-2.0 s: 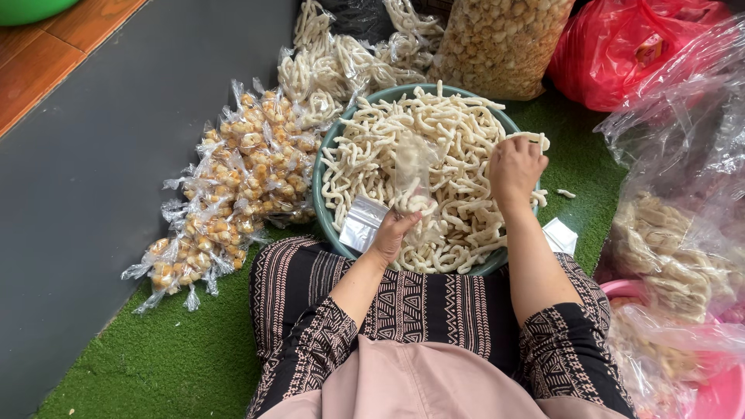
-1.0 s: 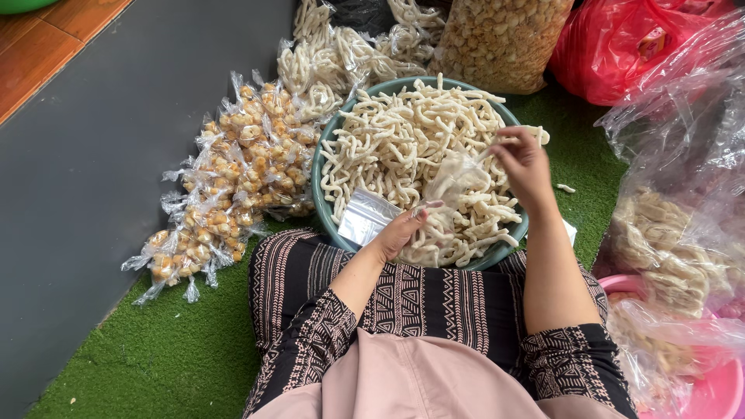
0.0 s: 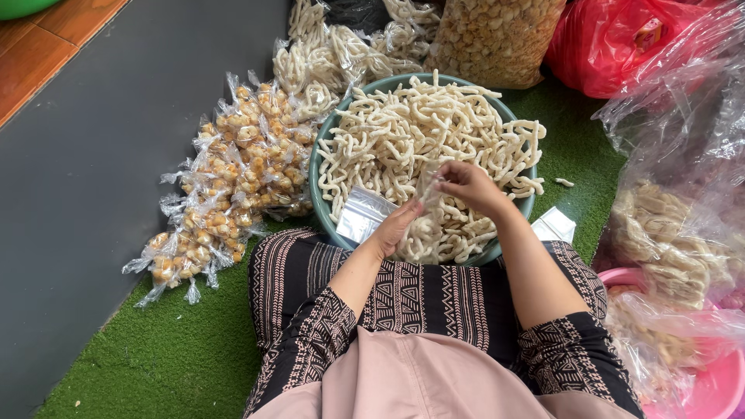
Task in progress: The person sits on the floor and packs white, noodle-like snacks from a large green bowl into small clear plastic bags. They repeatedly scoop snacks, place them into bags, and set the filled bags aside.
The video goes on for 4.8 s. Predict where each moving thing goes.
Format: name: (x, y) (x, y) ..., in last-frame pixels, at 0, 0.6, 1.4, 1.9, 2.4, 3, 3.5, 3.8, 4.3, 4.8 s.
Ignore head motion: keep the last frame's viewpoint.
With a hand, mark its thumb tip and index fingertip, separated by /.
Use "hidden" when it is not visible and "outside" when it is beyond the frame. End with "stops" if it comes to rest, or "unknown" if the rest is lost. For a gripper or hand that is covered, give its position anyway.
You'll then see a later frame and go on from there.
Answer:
small clear plastic snack bag: (424, 215) (413, 228) (422, 212) (438, 203) (426, 206) (452, 176) (432, 195) (418, 168) (375, 163) (372, 151)
left hand: (419, 202)/(431, 191) (403, 191)/(418, 183) (412, 187)/(431, 183) (436, 226)/(440, 198) (423, 205)/(429, 196) (417, 192)/(412, 172) (437, 234)/(435, 201) (423, 214)/(423, 197) (390, 191)/(401, 180) (393, 184)/(390, 171)
right hand: (436, 187)/(437, 187) (418, 208)/(410, 200) (429, 196)/(429, 188) (442, 176)/(438, 171) (426, 204)/(426, 190) (480, 172)/(468, 158) (451, 181)/(436, 175) (469, 155)/(468, 135) (456, 178)/(462, 164) (445, 183)/(439, 179)

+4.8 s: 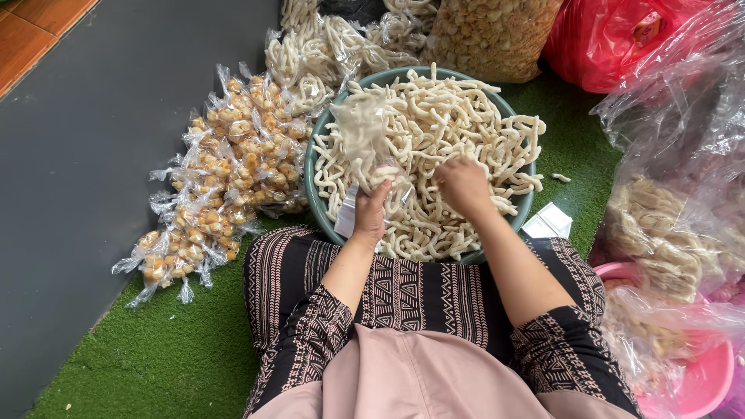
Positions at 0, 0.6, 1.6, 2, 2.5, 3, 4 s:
small clear plastic snack bag: (368, 145) (373, 146) (392, 150) (388, 148) (390, 147) (399, 146) (400, 146)
left hand: (389, 179)/(385, 166) (393, 183)/(390, 163) (402, 191)/(403, 168) (399, 189)/(401, 167) (400, 188)/(403, 167) (406, 190)/(411, 170) (408, 191)/(411, 170)
right hand: (441, 178)/(435, 174) (465, 147)/(464, 134) (442, 146)/(447, 145) (445, 176)/(447, 170) (434, 148)/(437, 132) (455, 140)/(458, 117) (484, 114)/(489, 104)

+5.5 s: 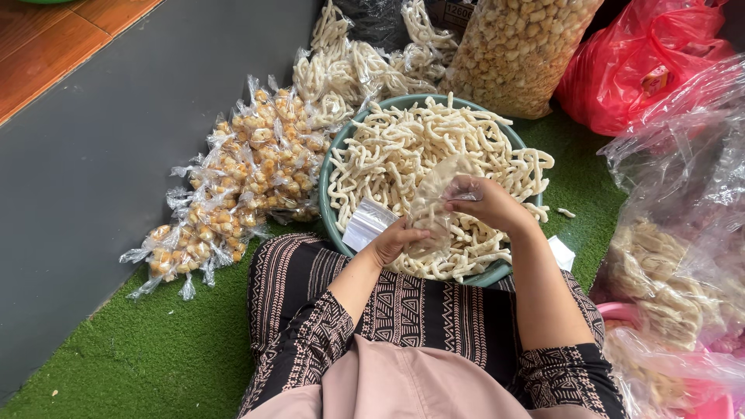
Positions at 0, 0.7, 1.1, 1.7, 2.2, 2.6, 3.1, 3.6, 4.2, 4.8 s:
small clear plastic snack bag: (435, 205) (434, 197) (438, 224) (419, 218) (449, 202) (402, 174) (360, 148) (380, 168) (422, 212) (376, 163)
left hand: (424, 236)/(442, 219) (425, 221)/(436, 215) (428, 228)/(443, 220) (437, 231)/(441, 226) (452, 238)/(454, 233) (393, 192)/(419, 184) (393, 196)/(400, 173) (383, 190)/(382, 167) (410, 228)/(434, 211) (396, 213)/(393, 181)
right hand: (445, 208)/(445, 200) (451, 186)/(447, 187) (448, 210)/(438, 195) (420, 205)/(411, 212) (458, 178)/(465, 164) (408, 219)/(407, 222) (408, 236)/(400, 222) (418, 225)/(413, 217) (446, 189)/(445, 162) (393, 228)/(406, 192)

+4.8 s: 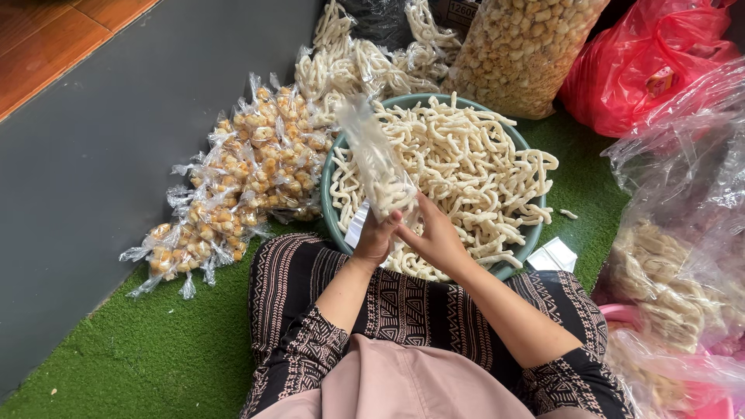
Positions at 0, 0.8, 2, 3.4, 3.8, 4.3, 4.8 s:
small clear plastic snack bag: (378, 163) (365, 165) (391, 171) (425, 212) (438, 209) (361, 169) (373, 171)
left hand: (398, 213)/(394, 181) (401, 210)/(402, 190) (377, 204)/(392, 180) (399, 198)/(397, 172) (438, 250)/(445, 229) (390, 206)/(387, 188) (396, 209)/(384, 185)
right hand: (394, 228)/(408, 192) (404, 217)/(418, 182) (418, 207)/(422, 208) (451, 195)/(446, 189) (473, 166)/(463, 161) (449, 219)/(458, 214) (425, 192)/(440, 168)

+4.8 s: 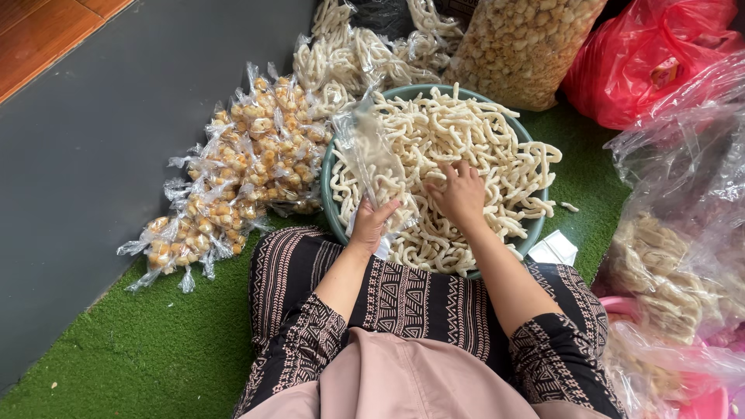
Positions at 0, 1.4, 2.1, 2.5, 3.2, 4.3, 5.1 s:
small clear plastic snack bag: (372, 163) (388, 162) (379, 165) (420, 179) (453, 201) (427, 210) (410, 228)
left hand: (396, 202)/(384, 177) (383, 193)/(396, 182) (381, 189)/(387, 179) (417, 218)/(421, 197) (430, 243)/(429, 211) (425, 222)/(417, 191) (411, 211)/(408, 208)
right hand: (426, 184)/(440, 161) (414, 180)/(414, 174) (412, 179)/(407, 170) (518, 136)/(529, 136) (541, 143)/(557, 142) (448, 192)/(448, 187) (419, 211)/(425, 202)

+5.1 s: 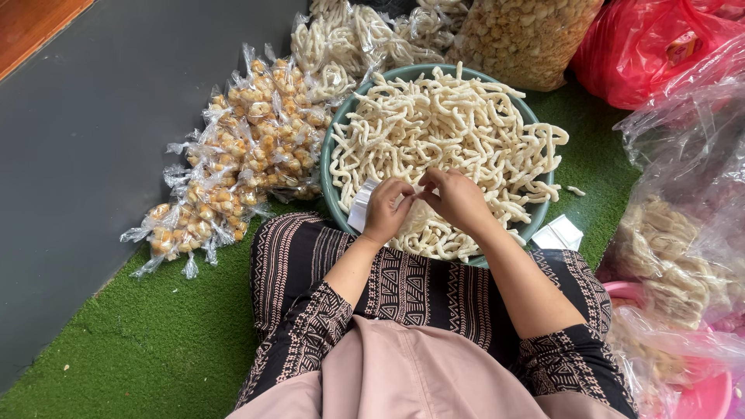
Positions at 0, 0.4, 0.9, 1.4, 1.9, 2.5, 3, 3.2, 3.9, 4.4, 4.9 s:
small clear plastic snack bag: (412, 213) (407, 212) (409, 211) (411, 214) (412, 202) (436, 214) (430, 243) (428, 237) (405, 197) (455, 209) (420, 311)
left hand: (413, 196)/(411, 193) (407, 190)/(404, 188) (406, 190)/(402, 188) (407, 193)/(405, 191) (427, 212)/(420, 177) (440, 209)/(447, 194) (442, 227)/(454, 207) (446, 244)/(456, 217) (422, 228)/(447, 215) (407, 220)/(409, 190) (406, 279)/(413, 277)
right hand: (421, 196)/(427, 187) (413, 201)/(414, 185) (419, 210)/(424, 197) (427, 210)/(426, 202) (423, 206)/(421, 200) (455, 167)/(451, 154) (416, 202)/(407, 197) (443, 208)/(430, 212) (430, 275)/(424, 276) (419, 271)/(417, 263) (425, 269)/(426, 267)

